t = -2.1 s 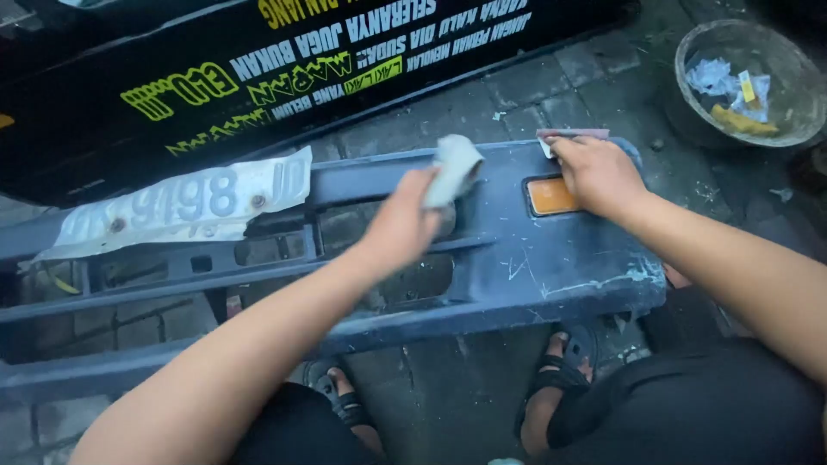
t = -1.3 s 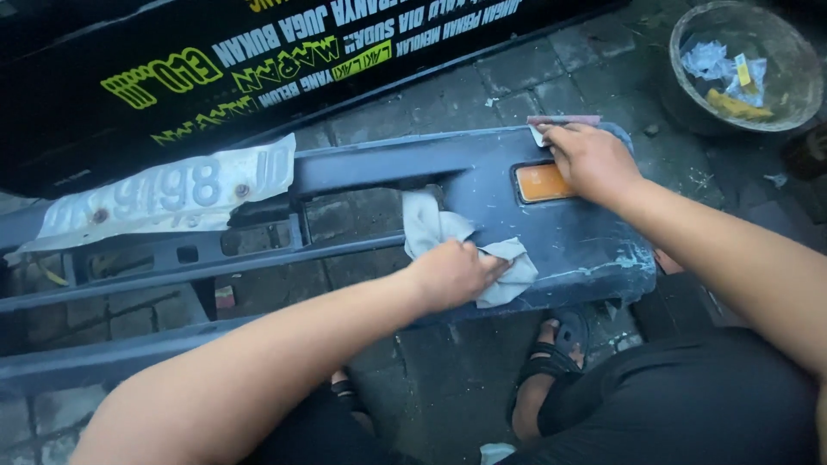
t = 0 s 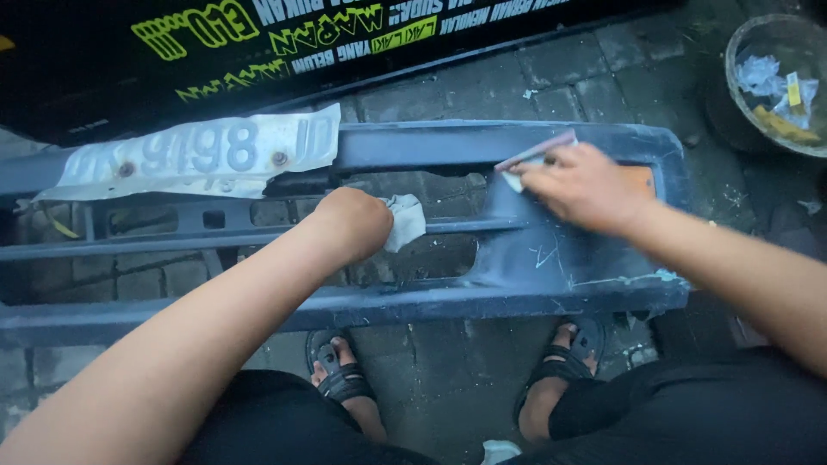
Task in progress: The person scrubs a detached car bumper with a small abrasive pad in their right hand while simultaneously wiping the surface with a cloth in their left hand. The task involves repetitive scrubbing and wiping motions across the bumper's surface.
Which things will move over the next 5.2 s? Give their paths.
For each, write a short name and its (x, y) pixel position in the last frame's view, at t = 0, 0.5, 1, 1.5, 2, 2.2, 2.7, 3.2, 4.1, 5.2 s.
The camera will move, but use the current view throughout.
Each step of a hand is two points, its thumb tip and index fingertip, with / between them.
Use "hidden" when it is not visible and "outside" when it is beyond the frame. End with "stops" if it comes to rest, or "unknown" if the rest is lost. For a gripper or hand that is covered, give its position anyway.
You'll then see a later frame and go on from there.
light grey cloth: (402, 222) (405, 225) (402, 222) (406, 221) (406, 220) (406, 220) (404, 221) (406, 221) (489, 217) (413, 221)
pink and white abrasive pad: (534, 159) (536, 179) (538, 162) (576, 127) (591, 114) (562, 124) (572, 122) (532, 176) (551, 160) (524, 186)
left hand: (364, 225)/(366, 229) (368, 224)/(369, 229) (366, 226)/(377, 221) (370, 223)/(373, 224) (368, 227)/(369, 228) (368, 224)/(370, 226) (367, 225)/(368, 227) (366, 225)/(368, 229) (457, 230)/(473, 210) (379, 228)/(377, 230)
right hand: (535, 190)/(524, 181) (540, 207)/(531, 204) (549, 189)/(525, 184) (578, 154)/(565, 146) (588, 131)/(583, 126) (561, 151)/(549, 141) (569, 146)/(560, 142) (533, 208)/(517, 205) (555, 191)/(543, 186) (530, 195)/(520, 191)

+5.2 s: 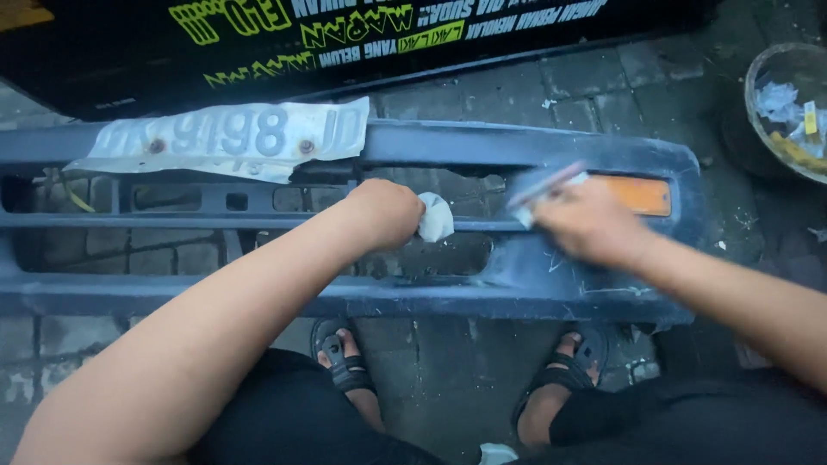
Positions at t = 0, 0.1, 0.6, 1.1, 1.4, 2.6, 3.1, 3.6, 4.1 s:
light grey cloth: (434, 217) (435, 216) (431, 217) (427, 218) (429, 216) (431, 218) (431, 218) (433, 217) (545, 182)
pink and white abrasive pad: (545, 191) (525, 203) (479, 217) (479, 206) (504, 208) (543, 169) (545, 162) (576, 187) (614, 153)
left hand: (400, 221)/(397, 223) (403, 220)/(399, 222) (404, 224)/(404, 219) (404, 226)/(402, 219) (404, 223)/(401, 219) (404, 222)/(400, 218) (401, 225)/(405, 211) (409, 223)/(419, 205) (518, 196)/(546, 161)
right hand: (550, 200)/(540, 195) (521, 226)/(512, 221) (477, 249)/(463, 242) (486, 241)/(470, 236) (513, 243)/(496, 238) (533, 203)/(521, 192) (543, 186)/(535, 177) (575, 212)/(562, 208) (607, 178)/(601, 166)

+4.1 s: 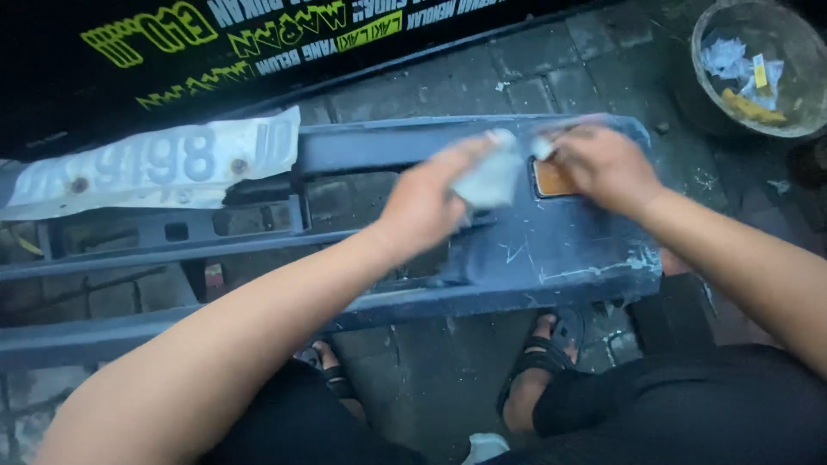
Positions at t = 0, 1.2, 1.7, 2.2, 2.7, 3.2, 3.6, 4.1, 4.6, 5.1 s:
light grey cloth: (488, 174) (483, 200) (343, 214) (343, 211) (344, 226) (341, 251) (337, 256) (340, 247) (338, 242) (498, 227)
pink and white abrasive pad: (562, 133) (553, 137) (515, 195) (510, 195) (536, 137) (512, 165) (494, 183) (546, 120) (528, 170) (572, 127)
left hand: (464, 191)/(486, 152) (436, 247)/(471, 225) (324, 247)/(317, 243) (333, 237)/(327, 241) (332, 236)/(321, 246) (333, 240)/(322, 243) (333, 241)/(324, 243) (338, 243)/(323, 239) (334, 225)/(333, 205) (495, 286)/(529, 273)
right hand: (559, 159)/(551, 148) (552, 165)/(545, 155) (535, 227)/(513, 221) (534, 232)/(511, 224) (541, 176)/(528, 162) (510, 199)/(495, 189) (500, 214)/(486, 211) (536, 146)/(534, 133) (524, 206)/(516, 201) (564, 151)/(562, 145)

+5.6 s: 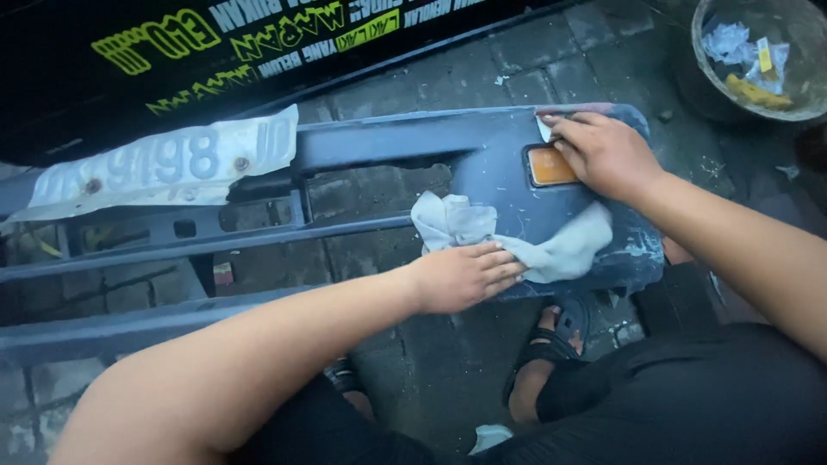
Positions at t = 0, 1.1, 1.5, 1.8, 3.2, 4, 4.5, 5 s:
light grey cloth: (510, 243) (367, 216) (280, 117) (344, 154) (416, 157) (420, 160) (498, 195) (506, 189)
pink and white abrasive pad: (566, 116) (513, 136) (506, 134) (527, 121) (489, 174) (493, 166) (562, 103) (565, 102)
left hand: (488, 288)/(514, 278) (365, 218)/(378, 206) (191, 85)/(245, 70) (309, 109)/(335, 120) (379, 229)/(407, 199) (390, 207)/(402, 178) (498, 256)/(526, 244) (499, 239)/(525, 229)
right hand: (558, 143)/(555, 132) (515, 175)/(510, 168) (511, 174)/(494, 162) (525, 158)/(516, 147) (491, 214)/(479, 209) (498, 203)/(486, 196) (551, 131)/(553, 125) (556, 133)/(550, 121)

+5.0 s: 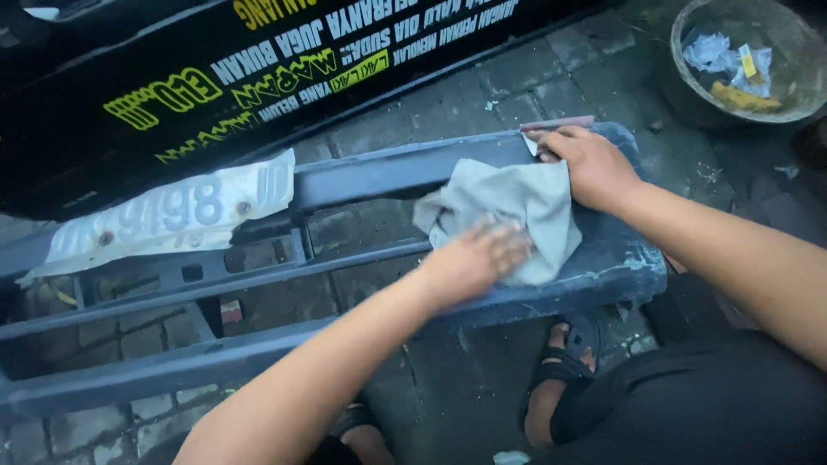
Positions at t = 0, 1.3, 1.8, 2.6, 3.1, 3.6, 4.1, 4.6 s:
light grey cloth: (501, 217) (417, 167) (373, 183) stops
pink and white abrasive pad: (552, 129) (553, 131) (480, 150) (499, 154) (493, 160) (498, 157) (510, 145) (497, 173)
left hand: (498, 266)/(524, 254) (392, 169)/(397, 160) (336, 229)/(353, 189) (336, 220)/(354, 190) (338, 223)/(354, 191) (339, 233)/(354, 192) (347, 223)/(356, 191) (346, 229)/(355, 190)
right hand: (546, 160)/(539, 148) (549, 162)/(543, 148) (477, 180)/(466, 170) (506, 181)/(488, 171) (502, 184)/(483, 178) (500, 182)/(484, 171) (516, 173)/(500, 162) (511, 200)/(492, 197)

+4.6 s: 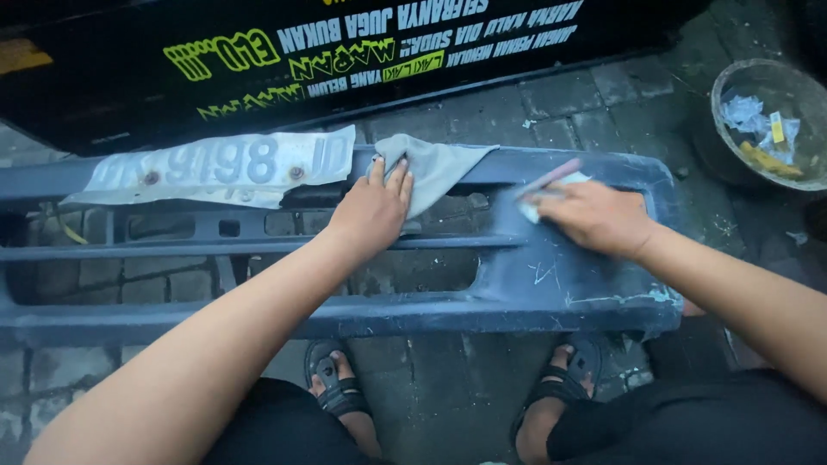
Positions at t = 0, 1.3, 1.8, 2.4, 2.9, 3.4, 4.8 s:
light grey cloth: (426, 172) (425, 171) (426, 172) (425, 172) (426, 171) (438, 173) (545, 255)
pink and white abrasive pad: (547, 185) (520, 218) (558, 187) (539, 191) (509, 213) (551, 169) (612, 159)
left hand: (393, 211)/(407, 176) (389, 207)/(406, 174) (389, 208)/(408, 176) (387, 209)/(408, 176) (388, 208)/(409, 177) (419, 176)/(436, 149) (492, 295)/(537, 286)
right hand: (555, 214)/(537, 207) (546, 242)/(513, 246) (563, 221)/(548, 212) (529, 225)/(527, 219) (507, 241)/(505, 236) (551, 212)/(540, 202) (594, 182)/(599, 176)

